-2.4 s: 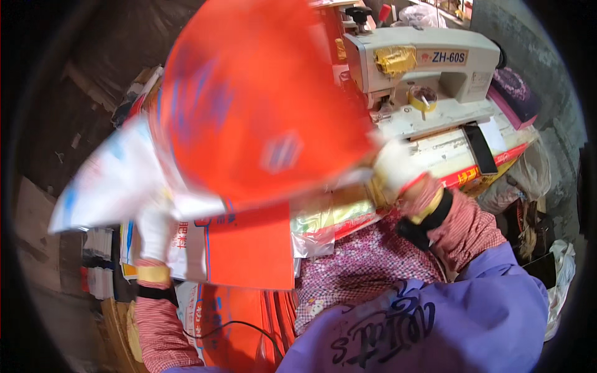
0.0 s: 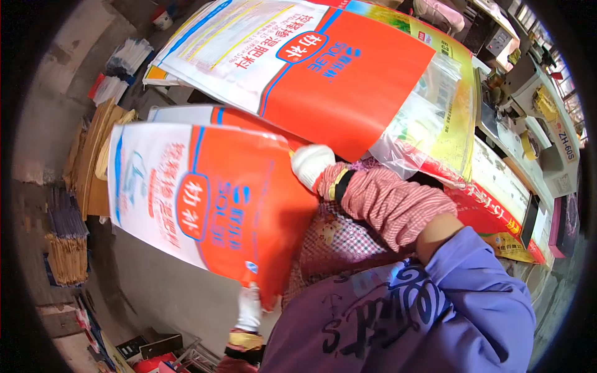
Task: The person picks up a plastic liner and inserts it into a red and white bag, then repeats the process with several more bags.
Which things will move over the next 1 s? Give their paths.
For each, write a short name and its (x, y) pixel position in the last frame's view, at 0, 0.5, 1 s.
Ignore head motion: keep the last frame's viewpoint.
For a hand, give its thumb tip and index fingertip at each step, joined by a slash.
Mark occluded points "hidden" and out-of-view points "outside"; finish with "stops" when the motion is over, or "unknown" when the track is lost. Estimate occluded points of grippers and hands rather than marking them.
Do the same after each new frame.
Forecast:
red and white printed bag: (210, 200) (234, 174) (263, 187)
left hand: (252, 280)/(258, 287) (248, 255)/(233, 256) (298, 171)/(293, 166)
right hand: (301, 159)/(306, 160) (341, 133)/(343, 131) (323, 171)/(320, 169)

